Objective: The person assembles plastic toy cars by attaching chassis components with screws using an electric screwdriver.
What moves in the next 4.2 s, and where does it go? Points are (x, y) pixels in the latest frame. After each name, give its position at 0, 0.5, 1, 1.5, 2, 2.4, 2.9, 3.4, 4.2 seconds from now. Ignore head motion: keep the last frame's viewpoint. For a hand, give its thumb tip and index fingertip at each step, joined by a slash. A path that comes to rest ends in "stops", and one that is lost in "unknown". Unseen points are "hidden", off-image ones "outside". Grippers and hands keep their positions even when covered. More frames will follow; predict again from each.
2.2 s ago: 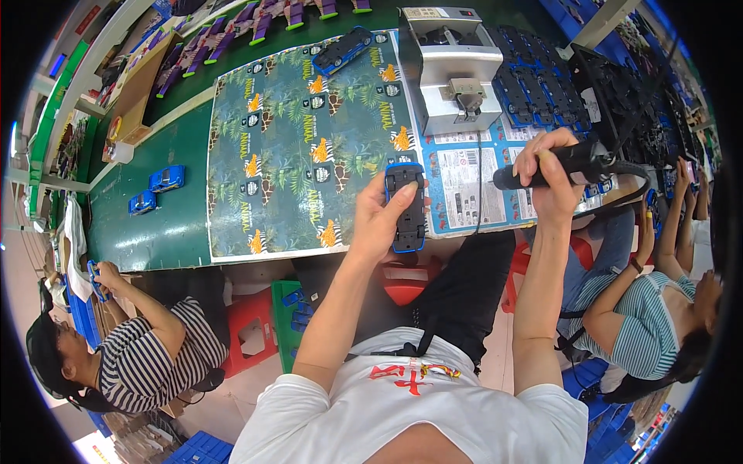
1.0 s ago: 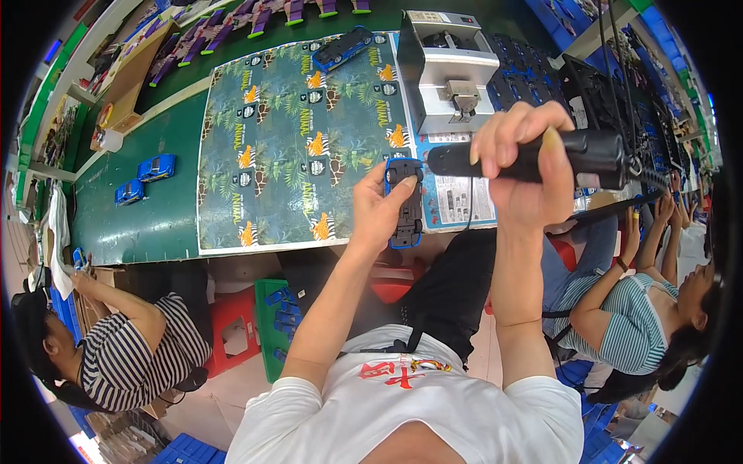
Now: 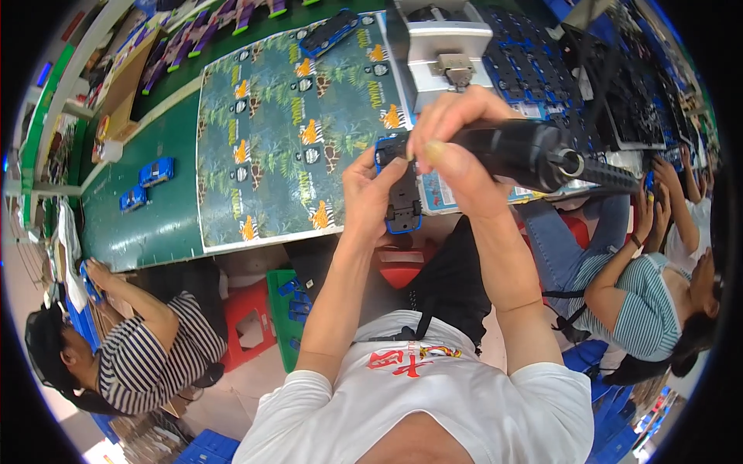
black electric screwdriver: (493, 148) (573, 83) (503, 35) (492, 171) (468, 187) (461, 192) (555, 200) (535, 203) (491, 203)
blue toy car with black chassis: (398, 186) (418, 179) (397, 171) (359, 186) (366, 169) (405, 167) (395, 163) (342, 146) (114, 252)
left hand: (403, 160)/(403, 147) (387, 181)/(372, 138) (375, 174)/(370, 139) (389, 177)/(370, 133) (387, 177)/(374, 139) (384, 181)/(379, 144) (330, 139)/(337, 125) (350, 152)/(340, 113) (206, 223)/(150, 224)
right hand: (422, 155)/(441, 139) (552, 46)/(549, 49) (458, 9)/(463, 34) (463, 167)/(455, 166) (409, 220)/(425, 199) (401, 229)/(414, 209) (513, 208)/(521, 195) (503, 207)/(509, 197) (515, 203)/(500, 180)

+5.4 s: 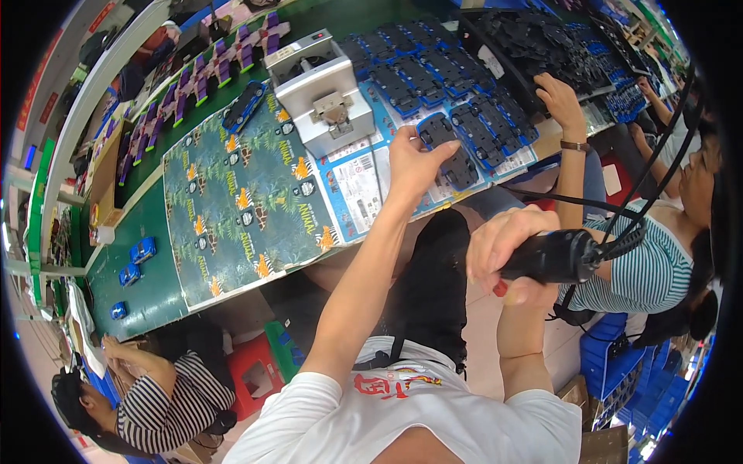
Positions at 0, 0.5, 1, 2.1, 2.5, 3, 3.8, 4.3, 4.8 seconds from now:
black electric screwdriver: (543, 255) (397, 78) (328, 77) (312, 175) (318, 178) (386, 110) (345, 69) (337, 129) (313, 187)
blue toy car with black chassis: (447, 151) (282, 220) (268, 221) (272, 225) (275, 226) (267, 208) (263, 204) (263, 206) (265, 211)
left hand: (454, 150)/(434, 135) (288, 192)/(304, 192) (307, 196)/(313, 186) (325, 200)/(323, 188) (319, 199)/(319, 187) (296, 206)/(293, 180) (304, 207)/(293, 175) (311, 197)/(301, 173) (312, 199)/(305, 180)
right hand: (506, 308)/(500, 263) (367, 54)/(369, 50) (290, 63)/(304, 74) (270, 195)/(293, 177) (275, 197)/(293, 179) (361, 101)/(364, 101) (303, 61)/(318, 68) (328, 95)/(321, 114) (277, 202)/(292, 194)

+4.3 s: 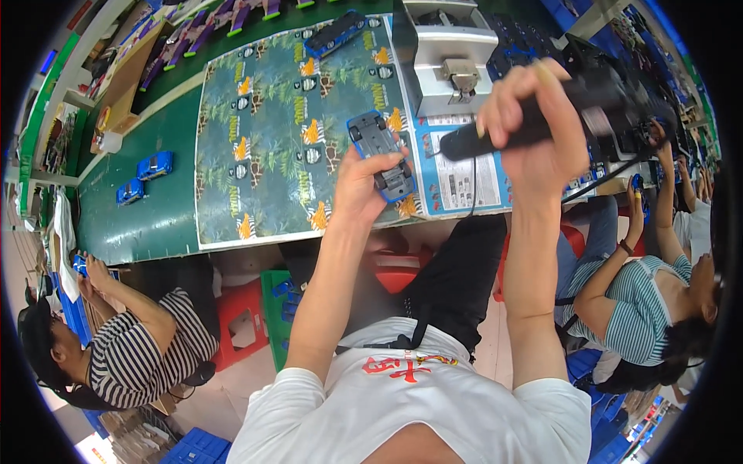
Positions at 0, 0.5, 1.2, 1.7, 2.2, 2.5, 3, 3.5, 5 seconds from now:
black electric screwdriver: (534, 116) (498, 164) (484, 204) (554, 210) (548, 171) (536, 171) (536, 168) (597, 261) (574, 66)
blue toy car with black chassis: (382, 157) (381, 164) (386, 160) (395, 169) (379, 169) (298, 180) (122, 220) stops
blue toy car with black chassis: (565, 151) (565, 151) (565, 151) (565, 151) (565, 151) (565, 151) (565, 151) (565, 151) (410, 176)
left hand: (396, 158)/(386, 128) (395, 161)/(388, 137) (392, 161)/(389, 138) (347, 135)/(381, 129) (305, 137)/(374, 124) (363, 195)/(340, 139) (224, 226)/(188, 201) (535, 176)/(528, 148) (399, 146)/(412, 151)
right hand: (543, 80)/(517, 90) (447, 163)/(454, 159) (408, 225)/(434, 201) (564, 239)/(538, 192) (526, 151)/(533, 149) (533, 152)/(536, 150) (538, 145)/(538, 146) (563, 275)/(561, 248) (546, 24)/(549, 34)

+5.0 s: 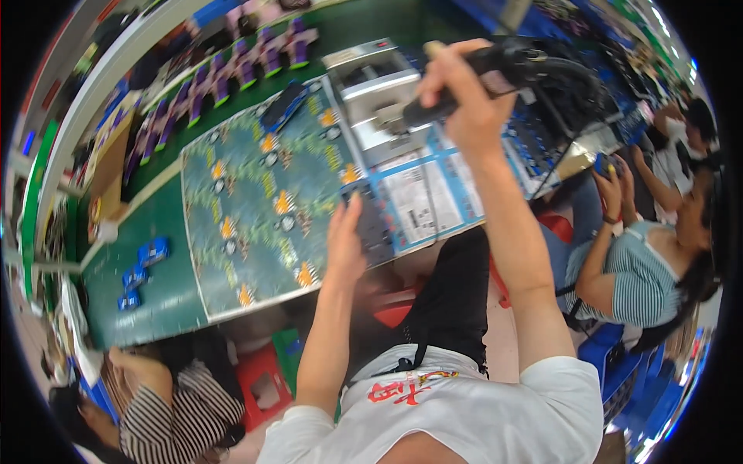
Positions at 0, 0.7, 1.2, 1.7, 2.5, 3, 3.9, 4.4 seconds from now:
black electric screwdriver: (470, 84) (413, 84) (446, 159) (438, 161) (428, 158) (420, 165) (447, 176) (429, 167)
blue toy car with black chassis: (368, 223) (366, 228) (365, 228) (366, 231) (369, 230) (371, 231) (355, 225) (338, 220)
left hand: (355, 198)/(368, 198) (366, 207)/(373, 198) (365, 203)/(372, 197) (366, 207)/(371, 199) (374, 208)/(377, 198) (380, 211)/(381, 202) (344, 202)/(353, 193) (353, 221)/(334, 190)
right hand: (434, 56)/(441, 63) (375, 69)/(386, 90) (423, 145)/(408, 145) (387, 162)/(380, 153) (371, 171)/(370, 158) (366, 179)/(372, 167) (435, 172)/(418, 161) (401, 150)/(409, 149)

